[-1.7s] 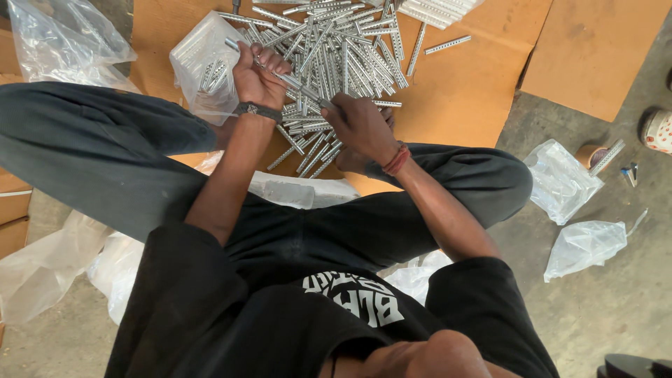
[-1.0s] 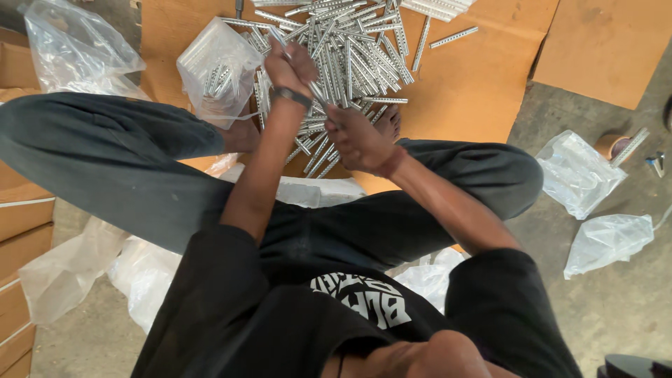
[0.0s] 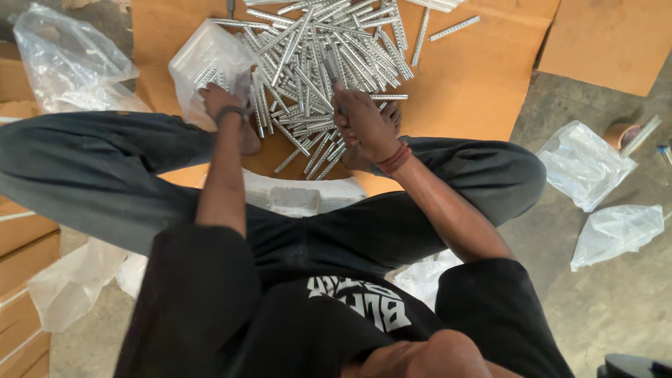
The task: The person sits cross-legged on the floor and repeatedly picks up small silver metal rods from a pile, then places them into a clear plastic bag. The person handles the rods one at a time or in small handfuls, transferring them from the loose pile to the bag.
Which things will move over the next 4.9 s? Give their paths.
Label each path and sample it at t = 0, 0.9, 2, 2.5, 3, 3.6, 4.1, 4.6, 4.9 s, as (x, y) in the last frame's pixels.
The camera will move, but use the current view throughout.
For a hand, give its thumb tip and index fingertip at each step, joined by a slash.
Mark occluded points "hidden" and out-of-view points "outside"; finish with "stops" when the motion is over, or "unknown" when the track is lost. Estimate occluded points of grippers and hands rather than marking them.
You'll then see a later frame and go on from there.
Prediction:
dark metal hand tool: (337, 78) (328, 115) (367, 92) (328, 96) (320, 101) (330, 130) (350, 87) (341, 85) (330, 87)
silver metal rod: hidden hidden hidden hidden (271, 94) (293, 111) (294, 91) hidden hidden
left hand: (234, 89)/(211, 85) (291, 81)/(279, 97) (285, 85)/(283, 62) (236, 95)/(229, 102) (281, 82)/(276, 80) (306, 105)/(308, 103) (302, 100)/(309, 87) (201, 69)/(181, 71) (215, 72)/(205, 68)
right hand: (339, 90)/(342, 113) (328, 120)/(344, 122) (370, 93)/(371, 118) (332, 101)/(343, 125) (323, 111)/(339, 122) (328, 125)/(343, 135) (351, 94)/(359, 112) (336, 91)/(351, 111) (330, 95)/(349, 108)

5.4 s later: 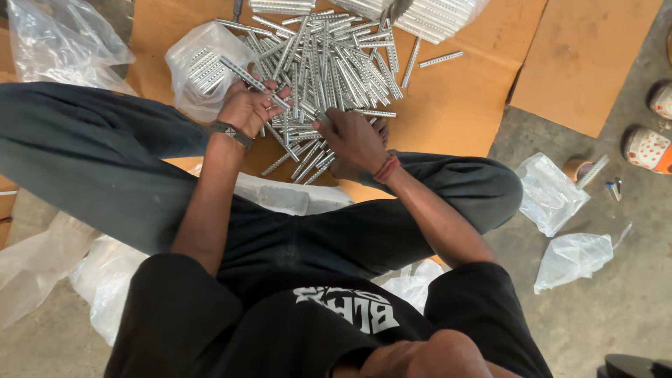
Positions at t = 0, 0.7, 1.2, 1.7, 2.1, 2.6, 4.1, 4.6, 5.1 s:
dark metal hand tool: (320, 117) (315, 121) (321, 118) (310, 126) (308, 120) (316, 124) (305, 134) (310, 125) (316, 118)
silver metal rod: (254, 83) (279, 79) (319, 55) hidden hidden hidden hidden hidden hidden
silver metal rod: hidden hidden hidden hidden (231, 71) (270, 78) hidden hidden hidden
silver metal rod: hidden hidden hidden hidden hidden hidden hidden (224, 52) (256, 46)
left hand: (267, 98)/(259, 78) (266, 67)/(284, 80) (280, 62)/(257, 44) (231, 75)/(213, 63) (243, 75)/(243, 67) (273, 69)/(281, 75) (227, 83)/(216, 70) (221, 51)/(228, 58) (264, 51)/(261, 33)
right hand: (317, 123)/(335, 132) (308, 122)/(320, 133) (315, 128)/(329, 137) (306, 133)/(325, 141) (303, 129)/(323, 137) (304, 125)/(322, 138) (301, 141)/(319, 148) (305, 135)/(325, 142) (309, 124)/(329, 135)

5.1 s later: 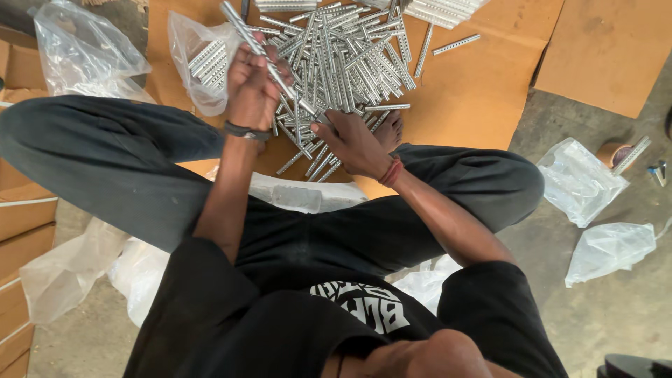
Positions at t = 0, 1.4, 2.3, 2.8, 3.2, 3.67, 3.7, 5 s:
dark metal hand tool: (321, 120) (306, 143) (312, 134) (319, 125) (333, 99) (336, 120) (335, 118) (347, 96)
silver metal rod: hidden hidden (234, 72) (280, 79) (292, 89) (285, 100) (280, 96) hidden
left hand: (266, 54)/(262, 36) (222, 65)/(214, 59) (235, 63)/(236, 61) (282, 70)/(283, 73) (314, 80)/(294, 95) (301, 103)/(302, 97) (297, 104)/(301, 95) (214, 55)/(199, 39)
right hand: (314, 126)/(336, 136) (300, 148)/(311, 159) (307, 143)/(327, 151) (310, 130)/(331, 140) (332, 112)/(351, 122) (338, 147)/(350, 138) (339, 148)/(352, 135) (342, 103)/(361, 107)

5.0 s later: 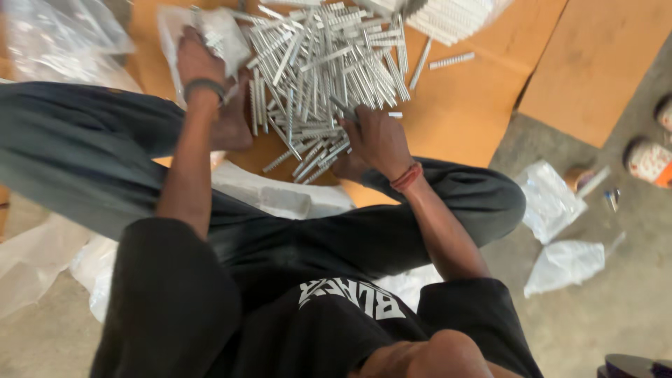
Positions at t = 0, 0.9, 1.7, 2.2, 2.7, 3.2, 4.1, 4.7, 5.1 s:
dark metal hand tool: (349, 113) (341, 116) (332, 132) (369, 112) (350, 102) (346, 112) (327, 122) (329, 135) (326, 140)
clear plastic bag of rods: (205, 47) (202, 65) (202, 65) (202, 65) (205, 50) (200, 62) stops
silver metal rod: (198, 31) (289, 86) (300, 109) (326, 78) hidden hidden hidden hidden hidden
silver metal rod: hidden hidden hidden hidden hidden (192, 30) (268, 65) (279, 66) (299, 80)
left hand: (209, 49)/(195, 31) (307, 98)/(302, 87) (309, 112)/(307, 110) (308, 83)/(314, 72) (210, 55)/(207, 55) (199, 35)/(196, 37) (241, 51)/(265, 57) (266, 56)/(283, 65) (293, 73)/(305, 84)
right hand: (343, 120)/(361, 126) (338, 125)/(352, 133) (332, 146)/(336, 141) (359, 114)/(377, 124) (343, 108)/(359, 115) (338, 118)/(356, 125) (322, 130)/(338, 137) (329, 132)/(329, 152) (318, 145)/(329, 148)

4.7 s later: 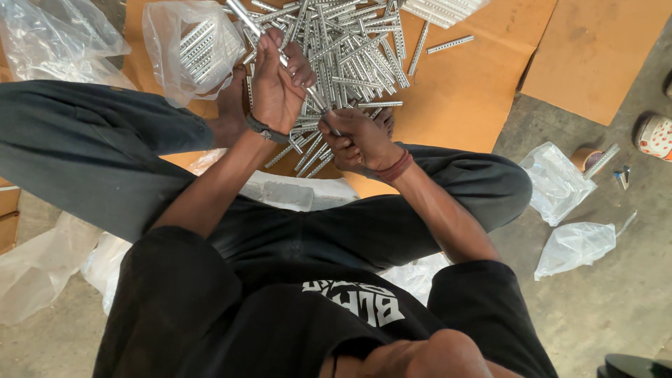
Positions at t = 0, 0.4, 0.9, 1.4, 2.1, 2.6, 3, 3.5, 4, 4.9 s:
dark metal hand tool: (329, 119) (327, 123) (307, 151) (309, 149) (300, 142) (314, 134) (317, 125) (314, 146) (298, 136) (320, 124)
clear plastic bag of rods: (194, 50) (194, 50) (194, 50) (208, 54) (196, 61) (196, 61) (196, 61) (196, 61) (194, 55) (202, 63)
silver metal rod: (274, 48) (295, 64) hidden hidden hidden hidden hidden hidden hidden hidden
silver metal rod: hidden hidden hidden hidden (208, 50) (260, 80) (285, 84) (318, 72) hidden hidden
left hand: (261, 38)/(279, 48) (289, 57)/(303, 69) (267, 44)/(264, 32) (233, 75)/(205, 58) (199, 34)/(218, 47) (245, 61)/(256, 65) (271, 61)/(282, 68) (311, 42)/(307, 45) (197, 44)/(200, 46) (251, 45)/(266, 52)
right hand: (329, 116)/(330, 136) (319, 129)/(330, 132) (308, 156)/(323, 158) (311, 159)/(319, 153) (300, 151)/(315, 153) (305, 137)/(320, 148) (310, 126)/(317, 141) (312, 142)/(315, 162) (296, 137)/(307, 156) (317, 131)/(331, 139)

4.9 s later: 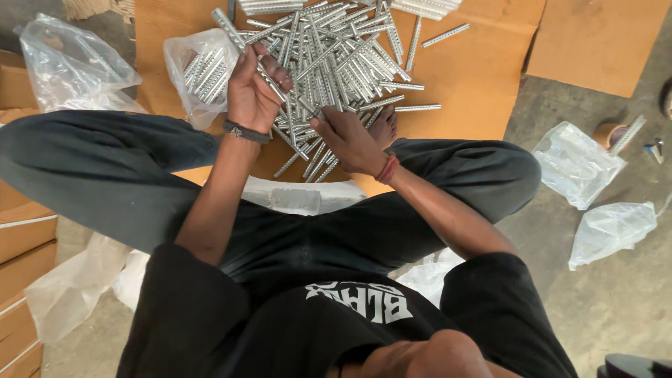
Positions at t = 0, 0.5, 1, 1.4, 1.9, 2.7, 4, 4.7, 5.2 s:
dark metal hand tool: (318, 116) (320, 123) (316, 134) (296, 173) (302, 153) (318, 98) (378, 97) (358, 99) (351, 101)
silver metal rod: (250, 56) (283, 71) (281, 76) hidden hidden hidden hidden hidden hidden
silver metal rod: hidden hidden hidden hidden hidden (239, 81) (295, 92) hidden hidden
left hand: (245, 47)/(261, 53) (281, 70)/(293, 77) (265, 50)/(276, 52) (289, 74)/(279, 57) (205, 77)/(194, 70) (260, 78)/(249, 82) (302, 102)/(296, 94) (214, 67)/(206, 59) (165, 13)/(180, 35)
right hand: (315, 122)/(331, 130) (317, 117)/(324, 138) (319, 138)/(322, 161) (295, 174)/(313, 189) (296, 157)/(309, 172) (326, 117)/(326, 119) (370, 104)/(388, 106) (353, 106)/(371, 110) (348, 109)/(365, 115)

